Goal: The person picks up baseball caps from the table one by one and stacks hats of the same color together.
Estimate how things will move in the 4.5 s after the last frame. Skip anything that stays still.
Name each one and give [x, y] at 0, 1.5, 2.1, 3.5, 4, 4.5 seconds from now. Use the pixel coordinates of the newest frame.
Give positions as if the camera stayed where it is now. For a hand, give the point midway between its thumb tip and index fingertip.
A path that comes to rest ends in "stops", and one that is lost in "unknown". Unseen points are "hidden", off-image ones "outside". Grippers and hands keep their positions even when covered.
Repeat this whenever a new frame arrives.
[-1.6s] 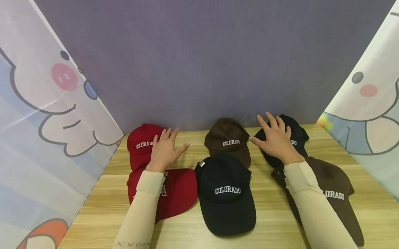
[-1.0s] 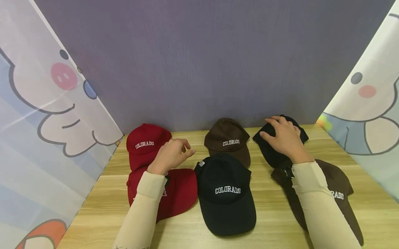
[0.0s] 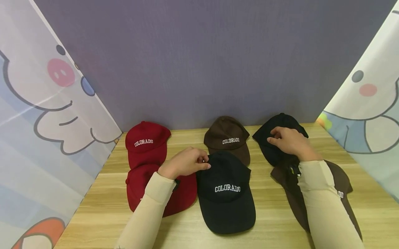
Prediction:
black Colorado baseball cap: [279, 138] [277, 138] [277, 138] [275, 137] [273, 135] [273, 129]
right hand: [272, 137] [281, 143] [280, 143] [279, 144] [281, 141] [287, 133]

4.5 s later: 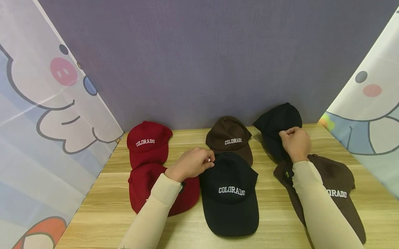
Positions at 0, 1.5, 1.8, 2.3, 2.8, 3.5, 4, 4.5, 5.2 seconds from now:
black Colorado baseball cap: [277, 129] [275, 118] [275, 118] [272, 118] [269, 118] [267, 119] [264, 119] [260, 121] [249, 127]
left hand: [213, 166] [213, 166] [212, 166] [212, 167] [211, 167] [206, 169] [205, 168] [202, 169] [200, 172]
right hand: [289, 134] [288, 121] [287, 121] [285, 121] [284, 122] [283, 123] [281, 124] [277, 126] [268, 132]

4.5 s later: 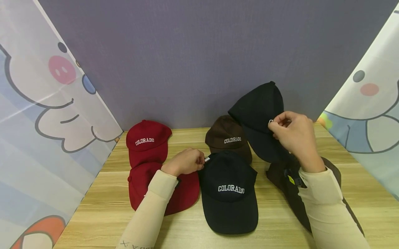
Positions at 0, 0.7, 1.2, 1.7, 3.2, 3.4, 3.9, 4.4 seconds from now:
black Colorado baseball cap: [259, 120] [249, 126] [245, 133] [238, 140] [227, 159] [227, 161] [228, 166] [232, 171]
right hand: [277, 124] [268, 130] [261, 138] [251, 145] [238, 166] [236, 169] [232, 171] [243, 144]

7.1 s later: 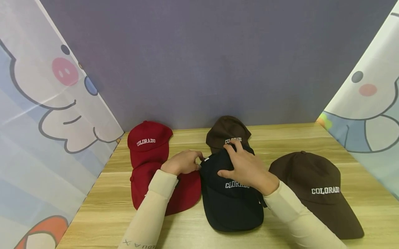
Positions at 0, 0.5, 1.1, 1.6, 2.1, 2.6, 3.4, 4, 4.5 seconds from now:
red Colorado baseball cap: [165, 187] [165, 187] [165, 189] [165, 192] [167, 200] [171, 201] [164, 198] [175, 196] [174, 196]
left hand: [200, 165] [185, 157] [152, 171] [157, 176] [167, 174] [176, 175] [163, 175] [175, 172] [174, 173]
right hand: [221, 160] [221, 160] [219, 160] [219, 160] [219, 159] [219, 160] [215, 163] [213, 165] [198, 179]

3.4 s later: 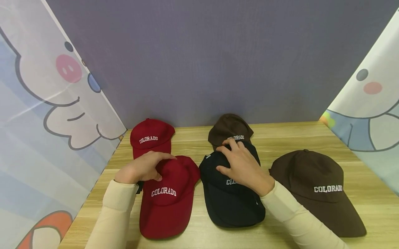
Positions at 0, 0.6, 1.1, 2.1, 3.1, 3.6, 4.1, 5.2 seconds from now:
red Colorado baseball cap: [167, 194] [177, 193] [177, 193] stops
left hand: [166, 172] [178, 170] [177, 170] [177, 170] [168, 156] [144, 143] [140, 140] [138, 145]
right hand: [217, 160] [215, 162] [201, 176] [200, 186] [200, 188] [199, 186] [199, 186] [190, 185]

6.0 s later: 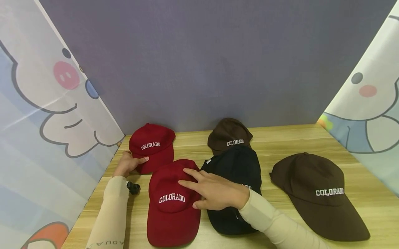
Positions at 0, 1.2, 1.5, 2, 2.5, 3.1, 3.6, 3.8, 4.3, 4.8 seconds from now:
red Colorado baseball cap: [174, 200] [174, 200] [174, 200] [174, 200] [174, 200] [173, 199] [175, 192] [175, 192] stops
red Colorado baseball cap: [152, 147] [139, 142] [132, 135] [132, 132] [137, 135] [138, 134] [143, 135] [144, 135] [144, 135] [147, 139]
left hand: [138, 157] [116, 144] [107, 137] [103, 136] [109, 140] [109, 138] [115, 139] [116, 140] [116, 141] [119, 143]

